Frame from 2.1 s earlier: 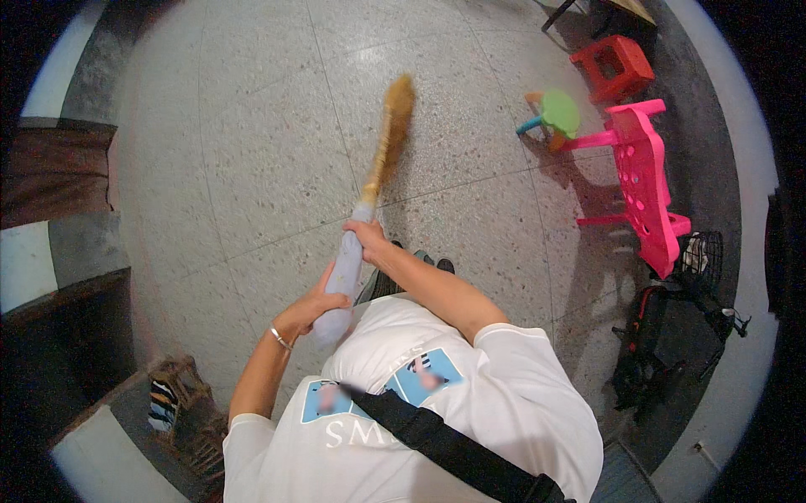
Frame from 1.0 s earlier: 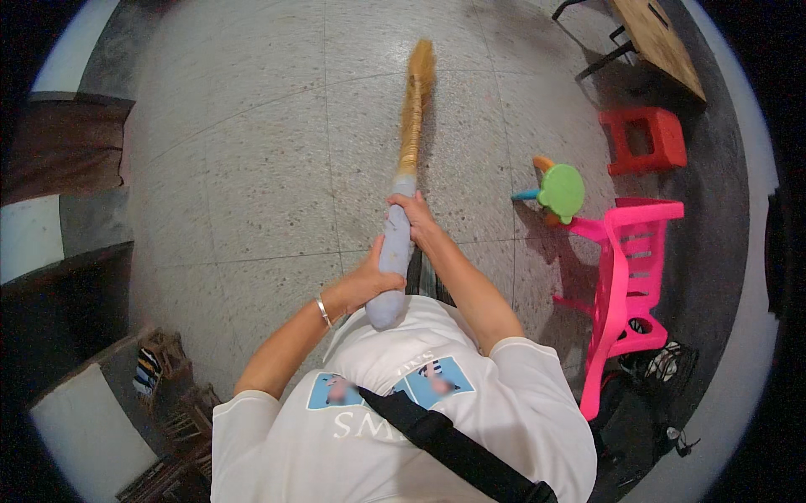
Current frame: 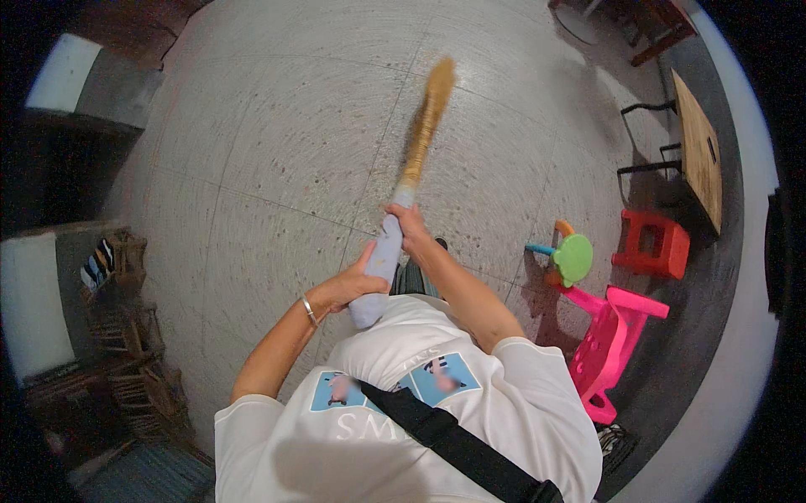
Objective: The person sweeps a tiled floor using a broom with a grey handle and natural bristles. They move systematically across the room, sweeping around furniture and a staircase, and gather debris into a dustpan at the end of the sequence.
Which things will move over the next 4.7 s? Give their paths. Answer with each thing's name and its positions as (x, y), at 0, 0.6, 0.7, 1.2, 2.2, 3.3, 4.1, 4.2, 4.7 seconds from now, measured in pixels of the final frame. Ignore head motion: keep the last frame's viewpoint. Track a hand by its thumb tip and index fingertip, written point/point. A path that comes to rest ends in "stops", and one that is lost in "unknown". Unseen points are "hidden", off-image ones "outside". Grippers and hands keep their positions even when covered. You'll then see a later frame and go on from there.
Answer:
straw broom with grey handle: (405, 191) (362, 204) (365, 193) (320, 281) (431, 174) (405, 203) (395, 130) (380, 156) (323, 201)
left hand: (387, 288)/(375, 248) (372, 289)/(354, 253) (376, 293)/(370, 263) (331, 296)/(337, 290) (415, 243)/(417, 238) (417, 266)/(418, 261) (445, 255)/(443, 249) (442, 255)/(442, 249) (373, 240)/(377, 236)
right hand: (388, 209)/(398, 203) (361, 217)/(363, 221) (367, 214)/(370, 211) (345, 294)/(333, 270) (479, 180)/(448, 161) (444, 209)/(424, 195) (428, 141)/(415, 136) (415, 161)/(395, 157) (356, 200)/(350, 202)

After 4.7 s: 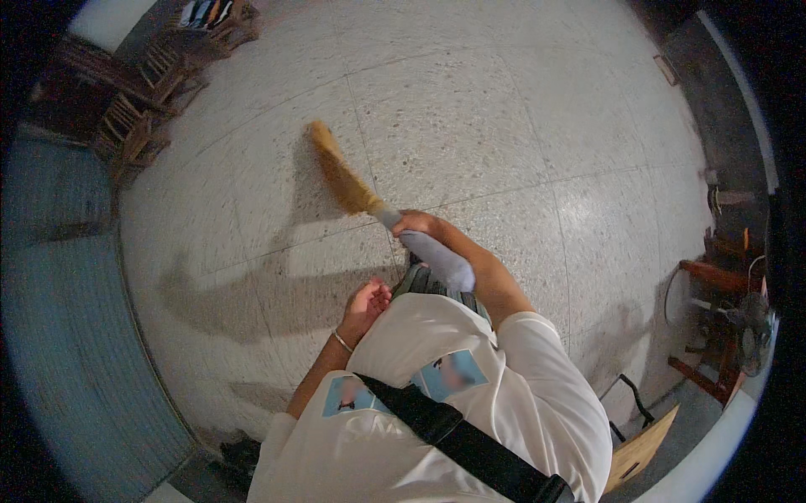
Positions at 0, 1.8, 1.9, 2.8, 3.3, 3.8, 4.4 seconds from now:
straw broom with grey handle: (383, 211) (516, 145) (517, 143) (587, 146) (601, 85) (616, 124) (610, 66)
left hand: (376, 284)/(382, 283) (527, 175)/(529, 177) (530, 170)/(532, 172) (568, 85)/(565, 104) (587, 44)/(578, 52) (597, 64)/(593, 84) (587, 22)/(595, 40)
right hand: (401, 239)/(396, 232) (530, 177)/(525, 160) (532, 174)/(526, 158) (556, 142)/(548, 145) (572, 83)/(565, 86) (586, 117)/(580, 119) (583, 64)/(577, 67)

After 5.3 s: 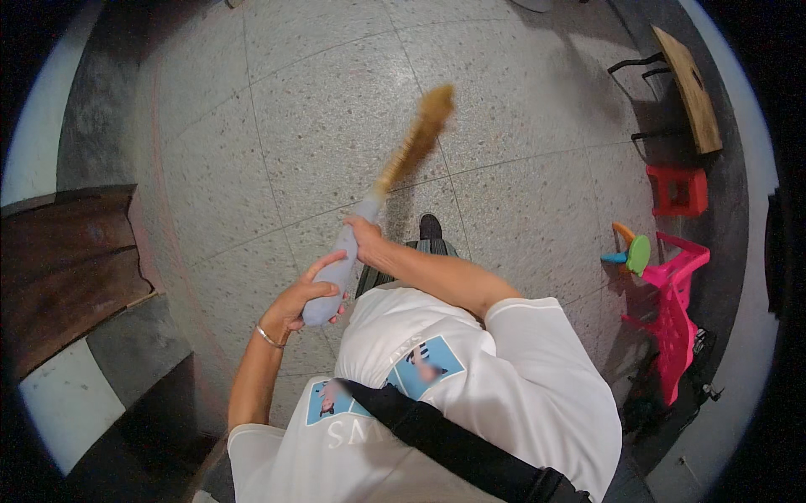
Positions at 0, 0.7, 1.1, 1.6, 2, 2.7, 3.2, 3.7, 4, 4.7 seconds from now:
straw broom with grey handle: (375, 199) (528, 222) (510, 196) (513, 164) (532, 204) (452, 144) (399, 157) (485, 111) (568, 139) (505, 56)
left hand: (342, 288)/(348, 256) (488, 257)/(501, 244) (478, 232)/(482, 214) (499, 234)/(478, 199) (500, 225)/(498, 229) (402, 215)/(407, 187) (344, 217)/(353, 195) (441, 159)/(441, 139) (553, 134)/(549, 136) (528, 100)/(497, 88)
right hand: (346, 219)/(351, 222) (496, 219)/(505, 224) (470, 198)/(480, 200) (481, 178)/(495, 172) (496, 201)/(508, 205) (415, 165)/(440, 163) (365, 178)/(391, 177) (451, 127)/(470, 131) (535, 145)/(540, 156) (486, 79)/(490, 80)

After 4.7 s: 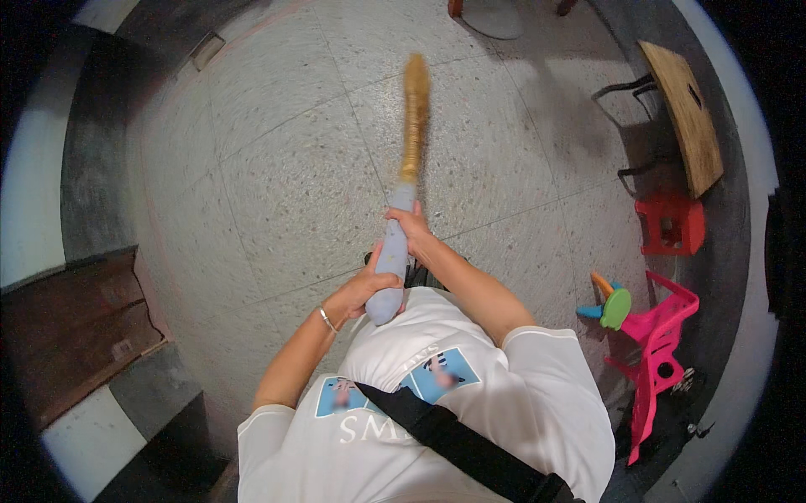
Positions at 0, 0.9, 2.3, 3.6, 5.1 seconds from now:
straw broom with grey handle: (407, 186) (310, 206) (354, 125) (361, 76) (381, 101)
left hand: (401, 281)/(387, 244) (330, 293)/(315, 263) (380, 148)/(377, 155) (445, 228)/(441, 234) (444, 214)/(434, 219)
right hand: (390, 213)/(404, 201) (316, 233)/(326, 219) (364, 139)/(368, 140) (397, 70)/(389, 69) (413, 76)/(387, 84)

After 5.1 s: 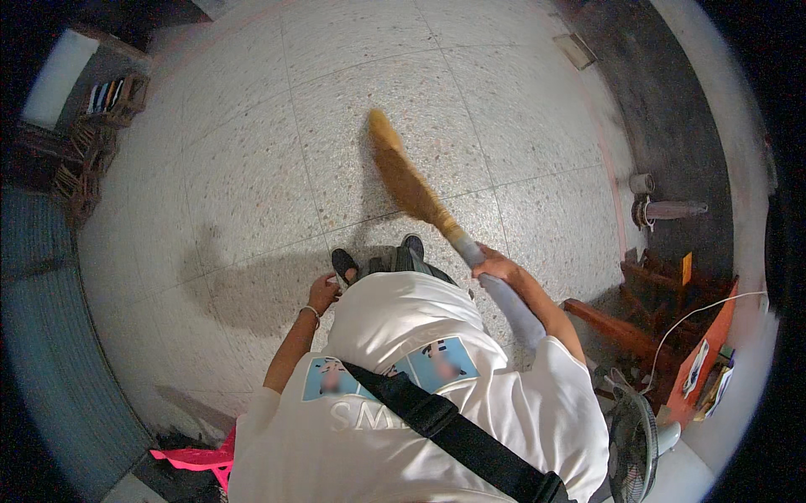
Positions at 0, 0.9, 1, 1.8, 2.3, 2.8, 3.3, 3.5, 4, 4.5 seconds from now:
straw broom with grey handle: (456, 235) (353, 147) (338, 137) (348, 91) (415, 66) (438, 96) (494, 107) (510, 95) (465, 109) (515, 88)
left hand: (338, 286)/(336, 275) (326, 261)/(324, 251) (318, 247)/(317, 237) (307, 207)/(309, 199) (330, 208)/(328, 200) (346, 188)/(345, 179) (351, 177)/(349, 170) (352, 183)/(351, 174) (356, 170)/(355, 164) (355, 187)/(351, 182)
right hand: (476, 273)/(475, 242) (373, 175)/(368, 156) (354, 160)/(352, 152) (362, 108)/(364, 102) (424, 80)/(424, 85) (453, 115)/(449, 108) (506, 130)/(503, 122) (513, 117)/(516, 109) (487, 132)/(482, 118) (517, 109)/(522, 102)

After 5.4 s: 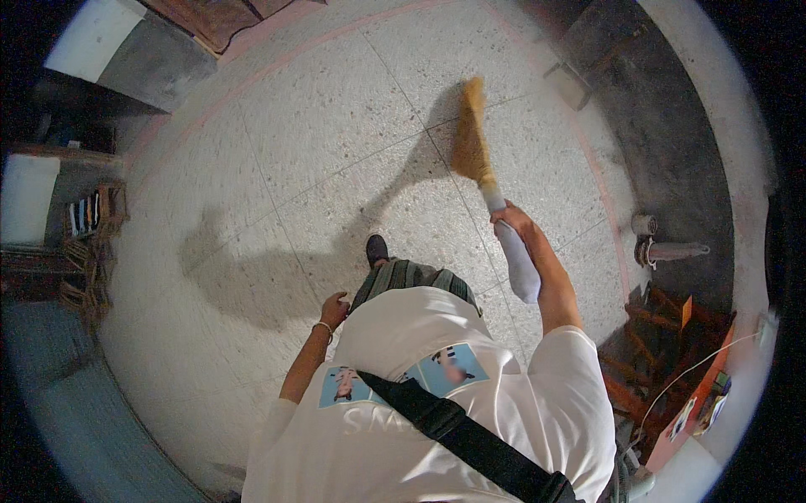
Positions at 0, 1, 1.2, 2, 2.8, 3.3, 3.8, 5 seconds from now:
straw broom with grey handle: (491, 194) (430, 125) (504, 119) (500, 61) (494, 44) (469, 101) (526, 99) (559, 119)
left hand: (347, 306)/(346, 294) (328, 211)/(330, 204) (356, 163)/(358, 157) (452, 32)/(454, 47) (435, 15)/(451, 30) (450, 42)/(441, 53) (477, 55)/(488, 73) (488, 55)/(488, 68)
right hand: (490, 221)/(488, 209) (444, 151)/(439, 139) (508, 138)/(506, 134) (473, 67)/(469, 75) (472, 48)/(469, 53) (457, 105)/(455, 113) (500, 98)/(508, 116) (545, 111)/(546, 117)

